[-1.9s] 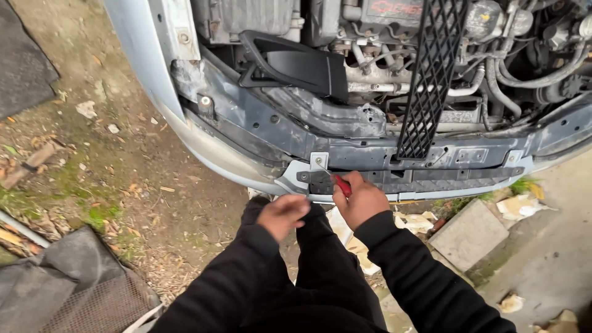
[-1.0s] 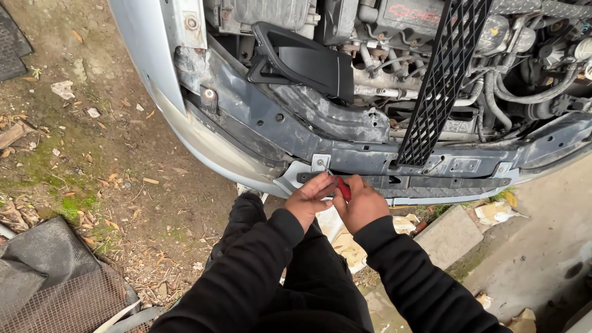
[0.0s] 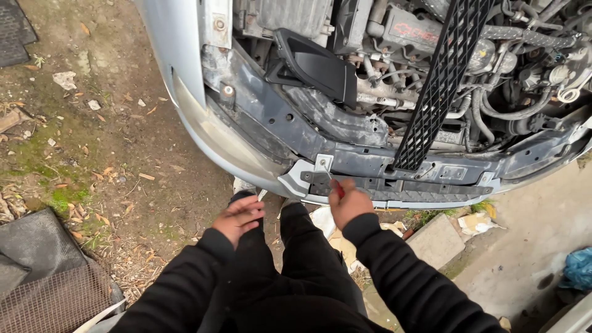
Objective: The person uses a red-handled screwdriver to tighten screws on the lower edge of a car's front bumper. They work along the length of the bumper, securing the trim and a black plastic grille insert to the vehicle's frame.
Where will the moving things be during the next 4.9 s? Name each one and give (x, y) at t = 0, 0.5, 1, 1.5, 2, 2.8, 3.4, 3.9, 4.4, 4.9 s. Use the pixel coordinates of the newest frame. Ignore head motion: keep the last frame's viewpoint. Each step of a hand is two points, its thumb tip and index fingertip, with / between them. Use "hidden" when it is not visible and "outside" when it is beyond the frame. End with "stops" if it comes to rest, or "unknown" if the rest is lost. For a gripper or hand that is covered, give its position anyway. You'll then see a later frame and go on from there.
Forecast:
red-handled screwdriver: (336, 185) (338, 178) (331, 190) (328, 185) (331, 184) (330, 182) (328, 180) (327, 188) (327, 187) (322, 182)
left hand: (254, 212)/(257, 199) (252, 211)/(256, 201) (252, 212)/(257, 204) (257, 211)/(261, 204) (298, 211)/(299, 202) (313, 202)/(316, 197) (322, 176)/(326, 186) (324, 178)/(327, 184) (322, 181)/(323, 178) (317, 177)/(323, 182)
right hand: (333, 192)/(341, 187) (338, 180)/(346, 179) (338, 181)/(331, 187) (333, 198)/(331, 185) (333, 188)/(335, 187) (328, 194)/(338, 185) (324, 195)/(335, 188) (322, 208)/(333, 197) (324, 201)/(334, 188) (333, 200)/(332, 189)

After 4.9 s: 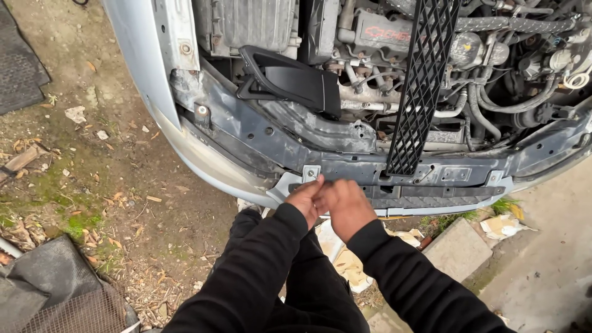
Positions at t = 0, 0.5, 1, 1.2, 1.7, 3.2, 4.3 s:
red-handled screwdriver: (323, 188) (321, 189) (319, 187) (317, 187) (320, 186) (322, 191) (375, 214)
left hand: (319, 182)/(325, 187) (316, 185)/(319, 186) (312, 184)/(318, 183) (311, 180)/(317, 184) (309, 182)/(314, 184) (305, 181)/(300, 170) (256, 171)/(257, 165)
right hand: (333, 206)/(333, 195) (328, 209)/(322, 199) (318, 207)/(324, 189) (322, 215)/(312, 200) (323, 208)/(324, 190) (333, 215)/(325, 208) (376, 228)/(377, 219)

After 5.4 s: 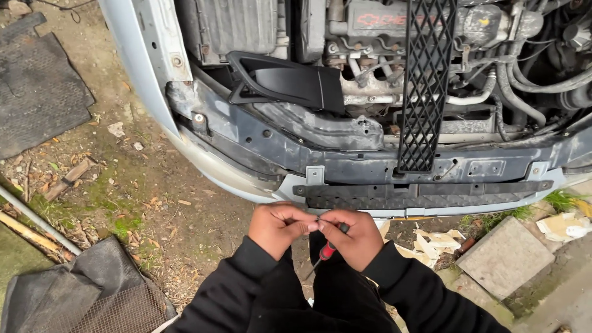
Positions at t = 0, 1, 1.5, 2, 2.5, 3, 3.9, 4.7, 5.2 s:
red-handled screwdriver: (327, 250) (352, 260) (366, 267) (465, 279) outside (588, 202) (575, 190) (578, 196) outside
small metal screw: (536, 170) (536, 170) (536, 170) (536, 170) (536, 170) (536, 170) (548, 179) (557, 185) (563, 184)
left hand: (313, 225)/(313, 219) (267, 153)/(267, 150) (269, 150)/(260, 142) (326, 204)/(322, 202) (459, 233)/(453, 227) (512, 203)/(510, 193) (513, 204)/(511, 195) (535, 210)/(540, 179) (531, 206)/(536, 177)
right hand: (321, 227)/(319, 225) (342, 238)/(342, 238) (363, 244)/(363, 244) (490, 280)/(479, 285) outside (584, 208)/outside (578, 189)/(586, 199) (584, 216)/(582, 207) (588, 209)/outside

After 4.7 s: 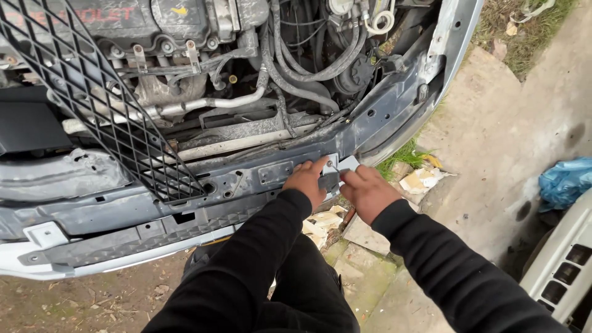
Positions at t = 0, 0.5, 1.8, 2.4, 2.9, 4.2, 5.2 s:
red-handled screwdriver: (341, 174) (346, 173) (324, 172) (323, 166) hidden (326, 169) (321, 170)
left hand: (323, 191)/(324, 155) (320, 187)/(322, 154) (321, 177)/(331, 164) (324, 173)/(326, 164) (325, 174)/(333, 163) (325, 170)/(327, 159) (322, 176)/(326, 165)
right hand: (348, 195)/(345, 186) (343, 191)/(347, 177) (323, 189)/(333, 172) (329, 187)/(332, 179) (332, 184)/(332, 174) (333, 189)/(332, 178) (333, 189)/(325, 175)

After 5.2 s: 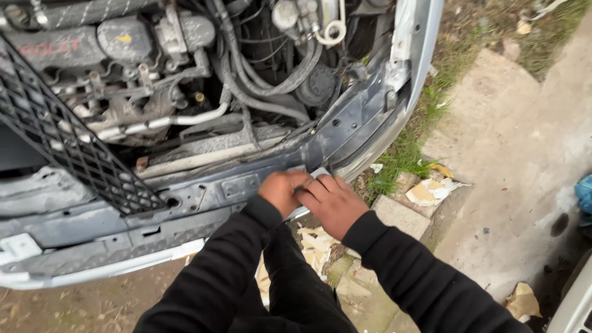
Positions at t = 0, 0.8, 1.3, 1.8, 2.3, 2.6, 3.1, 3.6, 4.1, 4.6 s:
red-handled screwdriver: (301, 188) (303, 185) (310, 195) (351, 246) (353, 274) (356, 271) (350, 271) (348, 272) stops
left hand: (305, 192)/(309, 182) (292, 194)/(297, 173) (292, 184)/(292, 179) (293, 180)/(291, 180) (297, 180)/(287, 177) (290, 179)/(284, 177) (291, 182)/(285, 180) (292, 182)/(289, 173) (314, 161)/(307, 160) (336, 124)/(333, 117)
right hand: (313, 206)/(304, 193) (316, 204)/(310, 194) (318, 220)/(309, 210) (355, 265)/(355, 258) (356, 289)/(355, 282) (357, 285)/(358, 278) (351, 284)/(352, 278) (351, 284)/(351, 278) (353, 282)/(352, 278) (355, 287)/(356, 282)

